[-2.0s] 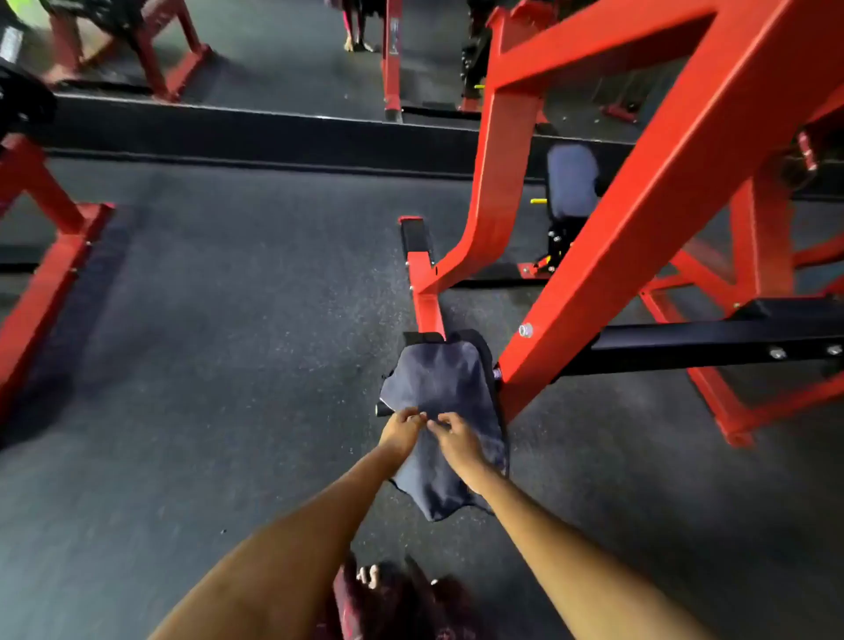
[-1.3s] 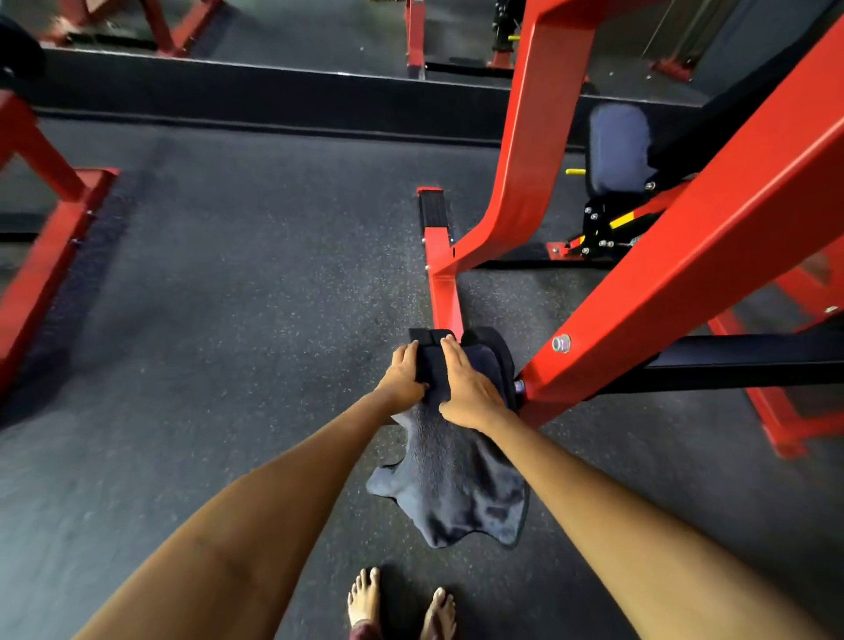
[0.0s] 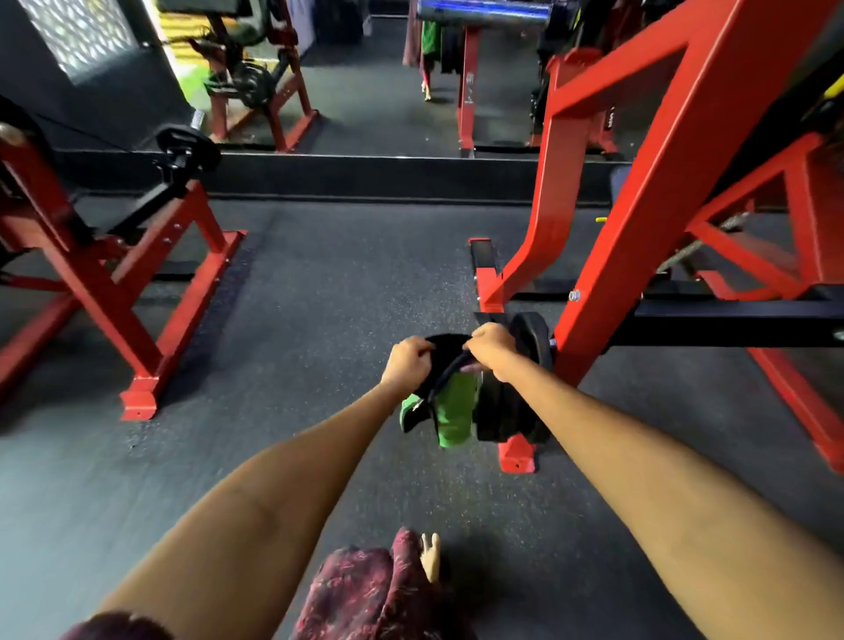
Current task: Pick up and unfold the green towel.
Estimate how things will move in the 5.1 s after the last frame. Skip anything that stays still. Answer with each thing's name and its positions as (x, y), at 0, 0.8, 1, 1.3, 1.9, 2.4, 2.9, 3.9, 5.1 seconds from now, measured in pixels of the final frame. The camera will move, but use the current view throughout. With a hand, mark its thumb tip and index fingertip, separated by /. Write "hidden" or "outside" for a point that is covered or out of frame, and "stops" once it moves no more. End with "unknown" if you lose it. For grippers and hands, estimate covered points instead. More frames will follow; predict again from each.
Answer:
green and grey towel: (446, 393) (413, 468) (389, 465) (362, 473) (371, 474) (374, 491) (348, 479) (355, 436) (296, 474)
left hand: (423, 357)/(434, 353) (377, 401)/(389, 389) (353, 403)/(361, 390) (333, 408)/(341, 390) (347, 403)/(335, 376) (354, 388)/(356, 379) (367, 393)/(360, 385) (230, 441)/(225, 447) (271, 424)/(278, 396)
right hand: (469, 354)/(466, 349) (462, 388)/(444, 390) (434, 385)/(428, 387) (391, 410)/(438, 415) (399, 405)/(398, 374) (377, 383)/(383, 402) (355, 374)/(365, 359) (499, 341)/(509, 342) (285, 419)/(301, 406)

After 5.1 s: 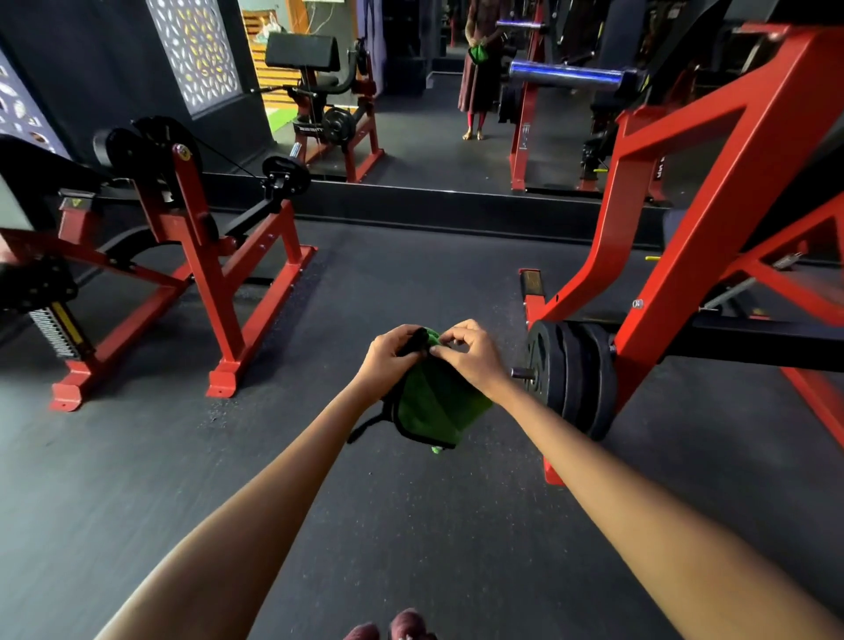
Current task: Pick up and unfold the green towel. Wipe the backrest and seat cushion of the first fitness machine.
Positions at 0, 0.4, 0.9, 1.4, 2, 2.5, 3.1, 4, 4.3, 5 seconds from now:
green and grey towel: (434, 393) (417, 376) (415, 385) (417, 404) (388, 383) (343, 339) (319, 224) (352, 163) (377, 145) (420, 118)
left hand: (420, 354)/(426, 335) (372, 347)/(370, 335) (430, 360)/(422, 331) (437, 361)/(427, 349) (363, 355)/(363, 342) (317, 307)/(316, 302) (286, 203)/(292, 208) (338, 162)/(332, 153) (361, 151)/(361, 138) (407, 120)/(414, 111)
right hand: (430, 351)/(439, 345) (458, 378)/(471, 367) (434, 353)/(419, 323) (456, 364)/(466, 371) (406, 335)/(409, 342) (374, 297)/(382, 301) (335, 186)/(319, 214) (357, 164)/(367, 159) (381, 150)/(392, 146) (422, 120)/(429, 120)

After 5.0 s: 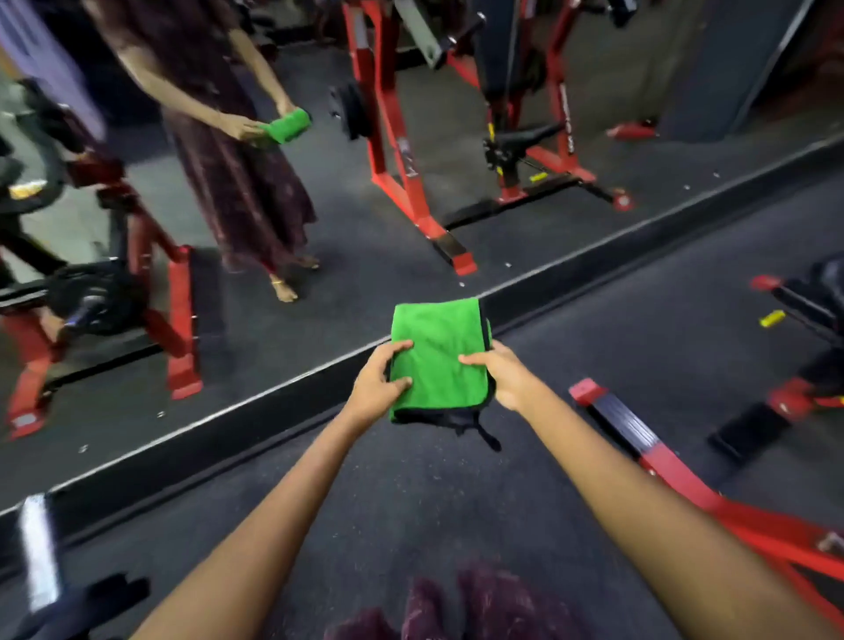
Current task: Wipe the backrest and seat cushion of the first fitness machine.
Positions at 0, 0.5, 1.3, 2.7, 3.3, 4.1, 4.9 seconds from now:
green and grey towel: (439, 360) (525, 251) (629, 177) outside outside outside outside
left hand: (409, 387)/(410, 346) (493, 268)/(505, 235) (594, 181)/(617, 161) (836, 130)/outside outside outside outside
right hand: (455, 367)/(457, 346) (534, 261)/(541, 252) (634, 186)/(645, 184) outside outside outside outside

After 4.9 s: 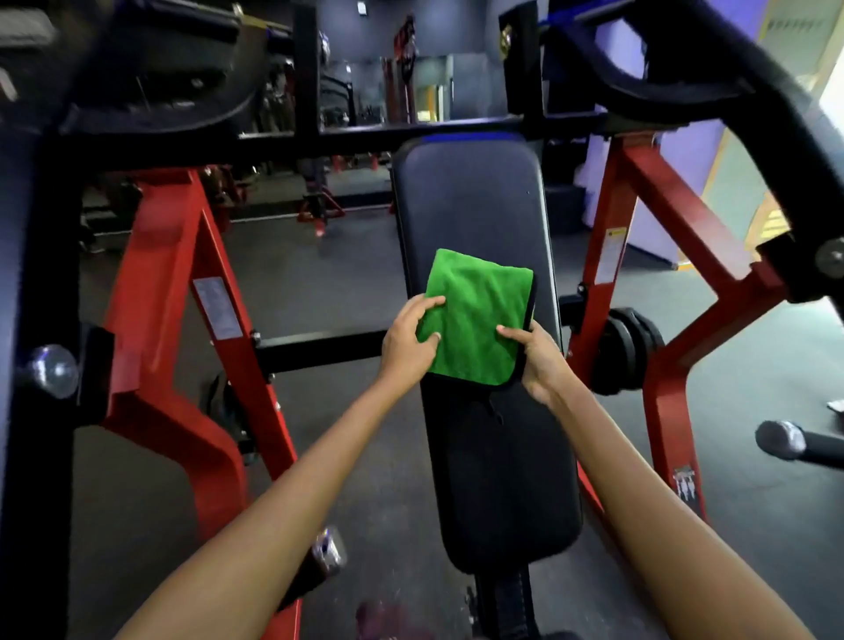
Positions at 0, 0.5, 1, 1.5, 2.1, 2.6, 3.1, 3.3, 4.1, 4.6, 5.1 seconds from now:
green and grey towel: (476, 319) (479, 236) (469, 210) (463, 206) (464, 213) (473, 227) (473, 227) (473, 228) (504, 204) (532, 202) (514, 204)
left hand: (433, 336)/(440, 298) (439, 253)/(446, 217) (417, 179)/(412, 149) (424, 152)/(425, 142) (421, 150)/(425, 140) (432, 153)/(435, 144) (439, 146)/(438, 131) (446, 145)/(443, 128) (451, 154)/(447, 134) (452, 156)/(443, 124) (453, 158)/(443, 122)
right hand: (494, 330)/(495, 313) (487, 226)/(495, 212) (422, 252)/(440, 224) (406, 220)/(430, 178) (423, 198)/(440, 183) (422, 224)/(440, 199) (423, 220)/(440, 187) (428, 214)/(440, 187) (473, 174)/(484, 156) (510, 166)/(524, 153) (486, 173)/(501, 155)

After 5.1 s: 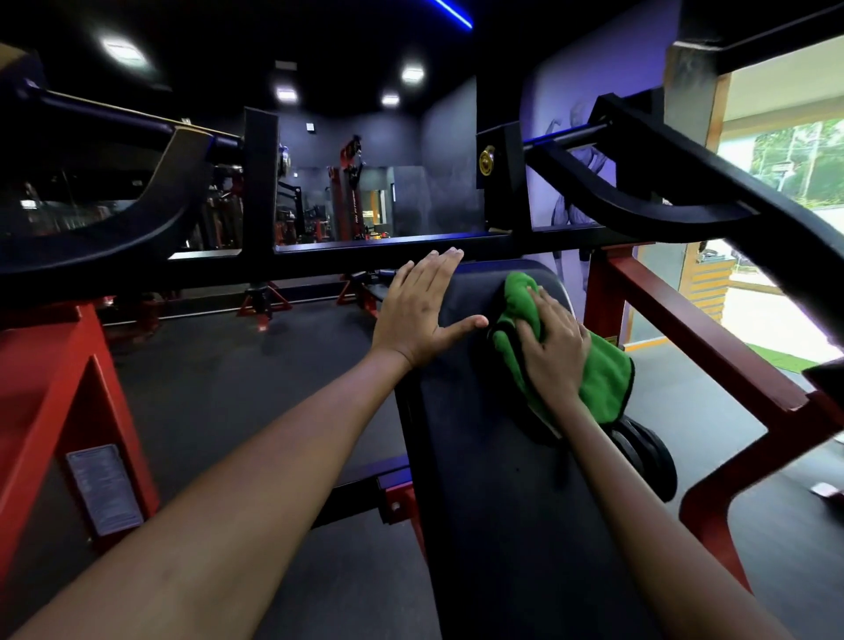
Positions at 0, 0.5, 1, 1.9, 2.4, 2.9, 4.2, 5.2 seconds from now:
green and grey towel: (559, 355) (525, 400) (502, 434) (507, 462) (517, 471) (532, 502) (549, 436) (559, 367)
left hand: (488, 306)/(456, 252) (477, 293)/(454, 257) (477, 296)/(456, 263) (475, 293)/(456, 272) (484, 323)/(480, 286) (486, 325)/(477, 285) (448, 344)/(465, 300) (471, 347)/(467, 312)
right hand: (520, 316)/(528, 288) (472, 370)/(477, 334) (422, 451)/(453, 371) (428, 475)/(436, 409) (457, 466)/(460, 414) (474, 487)/(475, 438) (501, 390)/(512, 364) (492, 381)/(542, 312)

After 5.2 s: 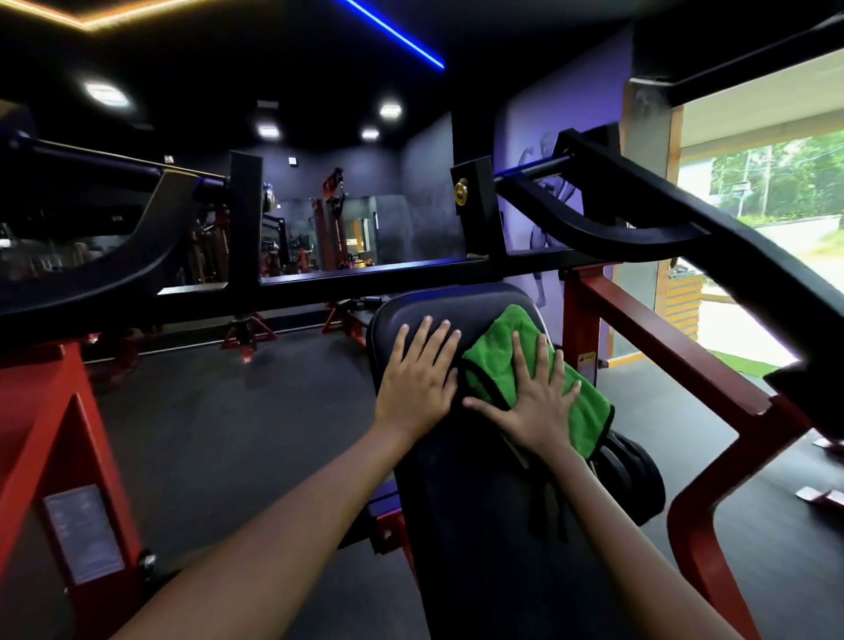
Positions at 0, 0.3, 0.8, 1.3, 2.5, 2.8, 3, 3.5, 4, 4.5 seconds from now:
green and grey towel: (534, 383) (536, 394) (539, 427) (545, 398) (547, 478) (550, 470) (551, 411) (556, 430) (539, 524) (540, 564)
left hand: (451, 368)/(446, 335) (446, 365)/(441, 329) (455, 374)/(447, 351) (468, 368)/(461, 336) (470, 369)/(462, 342) (475, 370)/(466, 336) (474, 373)/(466, 339) (479, 372)/(472, 336) (478, 373)/(469, 341) (482, 377)/(475, 343)
right hand: (472, 399)/(516, 332) (481, 327)/(524, 316) (461, 430)/(504, 391) (488, 364)/(520, 336) (509, 427)/(552, 396) (526, 418)/(537, 391) (526, 362)/(534, 340) (522, 399)/(547, 363) (496, 487)/(510, 445) (497, 539)/(507, 476)

